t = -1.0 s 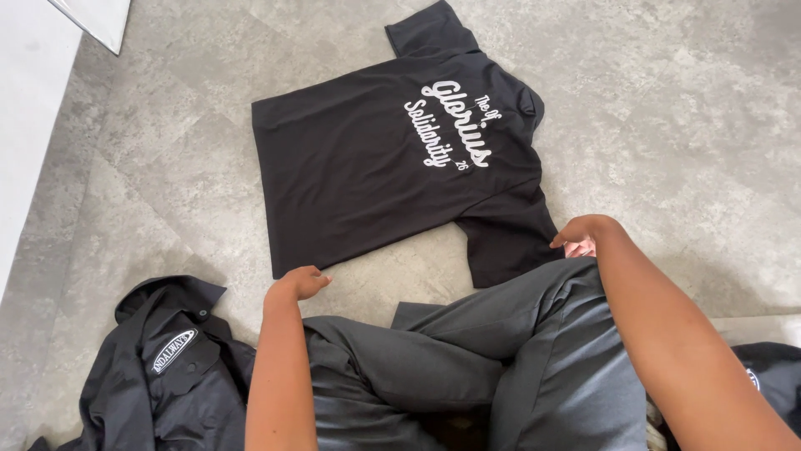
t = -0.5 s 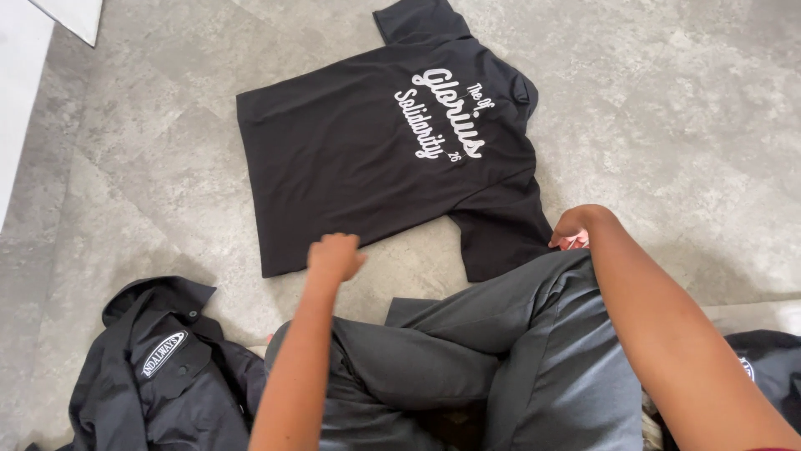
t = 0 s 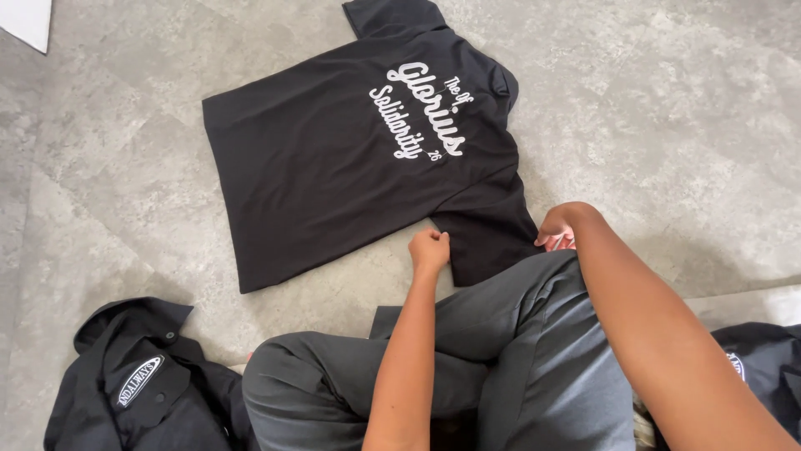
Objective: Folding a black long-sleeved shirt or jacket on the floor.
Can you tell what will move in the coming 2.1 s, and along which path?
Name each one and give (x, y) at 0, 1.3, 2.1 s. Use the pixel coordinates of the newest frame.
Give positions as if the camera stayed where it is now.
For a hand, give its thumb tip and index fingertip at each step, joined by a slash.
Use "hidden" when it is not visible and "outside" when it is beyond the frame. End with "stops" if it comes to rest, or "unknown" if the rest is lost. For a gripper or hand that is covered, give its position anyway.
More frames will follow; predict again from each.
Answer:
left hand: (448, 234)/(444, 240) (459, 258)/(458, 254) (411, 186)/(396, 181)
right hand: (538, 244)/(550, 250) (539, 216)/(507, 214) (500, 185)/(508, 186)

